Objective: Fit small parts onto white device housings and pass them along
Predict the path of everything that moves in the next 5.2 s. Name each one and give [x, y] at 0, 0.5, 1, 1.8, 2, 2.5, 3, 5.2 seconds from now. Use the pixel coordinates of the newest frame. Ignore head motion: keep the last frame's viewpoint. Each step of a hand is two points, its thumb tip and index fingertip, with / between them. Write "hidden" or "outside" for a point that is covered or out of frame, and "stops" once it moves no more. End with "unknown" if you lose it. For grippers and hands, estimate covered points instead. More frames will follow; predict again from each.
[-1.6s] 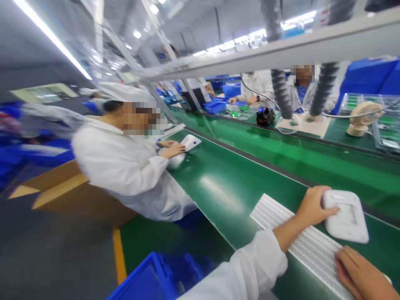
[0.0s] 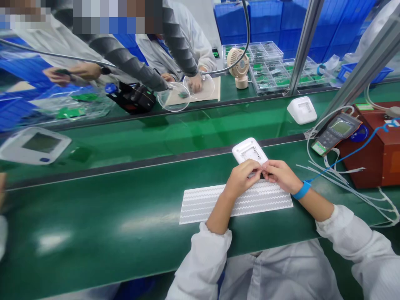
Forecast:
white device housing: [250, 155] [250, 155] [247, 156] [243, 157] [242, 157] [244, 159] [247, 159] [256, 100]
left hand: [260, 170]/[262, 172] [262, 172]/[265, 171] [239, 154]/[237, 141] [240, 153]/[239, 142] [240, 153]/[239, 141] [240, 153]/[240, 142] [240, 153]/[240, 143] [174, 188]/[202, 152]
right hand: [260, 167]/[262, 172] [261, 169]/[265, 174] [257, 171]/[257, 173] [256, 171]/[256, 173] [257, 171]/[257, 172] [255, 170]/[256, 168] [256, 171]/[254, 166] [262, 108]/[265, 98]

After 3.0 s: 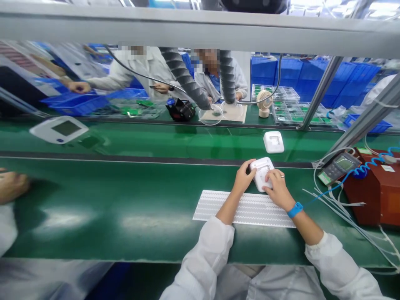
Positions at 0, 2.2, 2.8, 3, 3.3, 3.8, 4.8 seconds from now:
white device housing: [262, 173] [276, 130] [272, 132] stops
white device housing: [274, 142] [274, 142] [236, 139] [234, 139] [238, 143] [257, 161] [265, 170]
left hand: [255, 169]/[255, 161] [245, 171]/[263, 157] [249, 148]/[228, 138] [244, 147]/[224, 137] [244, 152]/[225, 140] [262, 177]/[248, 158] [260, 178]/[259, 171]
right hand: [266, 187]/[265, 182] [277, 136]/[281, 129] [286, 137]/[293, 129] [286, 141]/[287, 134] [261, 175]/[259, 178] [264, 201]/[261, 203] [263, 204]/[261, 204]

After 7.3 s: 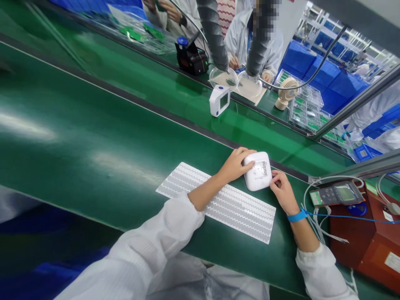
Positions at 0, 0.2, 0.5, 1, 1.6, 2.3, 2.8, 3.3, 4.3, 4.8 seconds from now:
right hand: [269, 182]/[272, 185] [269, 181]/[274, 183] [269, 182]/[271, 176] [280, 177]/[279, 168] [247, 211]/[240, 206] [245, 212]/[242, 214] [244, 211]/[242, 211] [264, 186]/[262, 186] [265, 160]/[264, 161] [265, 160]/[268, 158]

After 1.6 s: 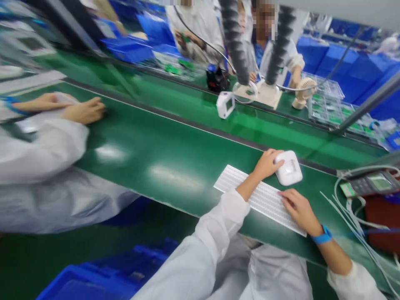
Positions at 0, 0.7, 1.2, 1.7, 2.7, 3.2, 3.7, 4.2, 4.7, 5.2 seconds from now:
right hand: [283, 201]/[276, 198] [280, 203]/[277, 205] [279, 202]/[277, 203] [295, 180]/[293, 179] [292, 157]/[291, 158] [292, 157]/[294, 155] [297, 161]/[296, 158] [280, 207]/[279, 210] [282, 206]/[281, 208] [282, 204]/[280, 204]

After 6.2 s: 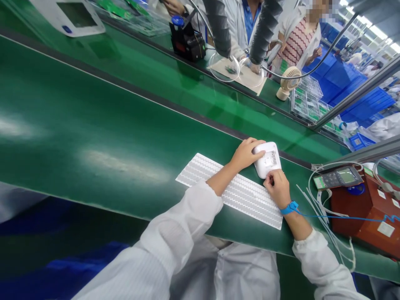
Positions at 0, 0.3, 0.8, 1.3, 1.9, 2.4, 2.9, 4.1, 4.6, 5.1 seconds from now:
left hand: [263, 152]/[266, 143] [263, 152]/[265, 142] [262, 152]/[264, 143] [262, 152]/[264, 143] [262, 152]/[264, 143] [263, 152]/[265, 143] [263, 152]/[265, 143] [263, 151]/[266, 142] [264, 151]/[267, 142] [268, 164]/[267, 144]
right hand: [269, 178]/[266, 179] [270, 179]/[266, 179] [270, 178]/[265, 177] [269, 178]/[267, 178] [270, 177]/[268, 178] [270, 177]/[268, 178] [269, 177]/[268, 178] [256, 195]/[250, 196] [257, 193]/[254, 195] [274, 164]/[274, 164]

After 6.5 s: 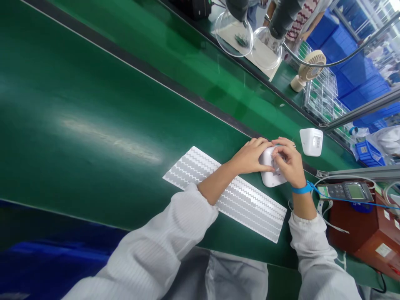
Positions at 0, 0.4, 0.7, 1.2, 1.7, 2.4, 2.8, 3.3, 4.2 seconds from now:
white device housing: [273, 166] [273, 166] [272, 165] [274, 168] [275, 167] [274, 170] [315, 142] [310, 125] [311, 128]
white device housing: [311, 142] [311, 142] [311, 142] [311, 142] [311, 142] [311, 142] [311, 142] [287, 113] [315, 197]
left hand: [274, 170]/[275, 148] [274, 170]/[276, 148] [274, 169]/[276, 147] [273, 170]/[276, 147] [270, 169]/[273, 148] [266, 169]/[272, 148] [269, 145]/[270, 122] [267, 111]/[265, 99] [275, 161]/[274, 150]
right hand: [274, 155]/[272, 157] [274, 156]/[272, 156] [274, 157]/[273, 156] [272, 154]/[274, 148] [285, 159]/[285, 150] unknown

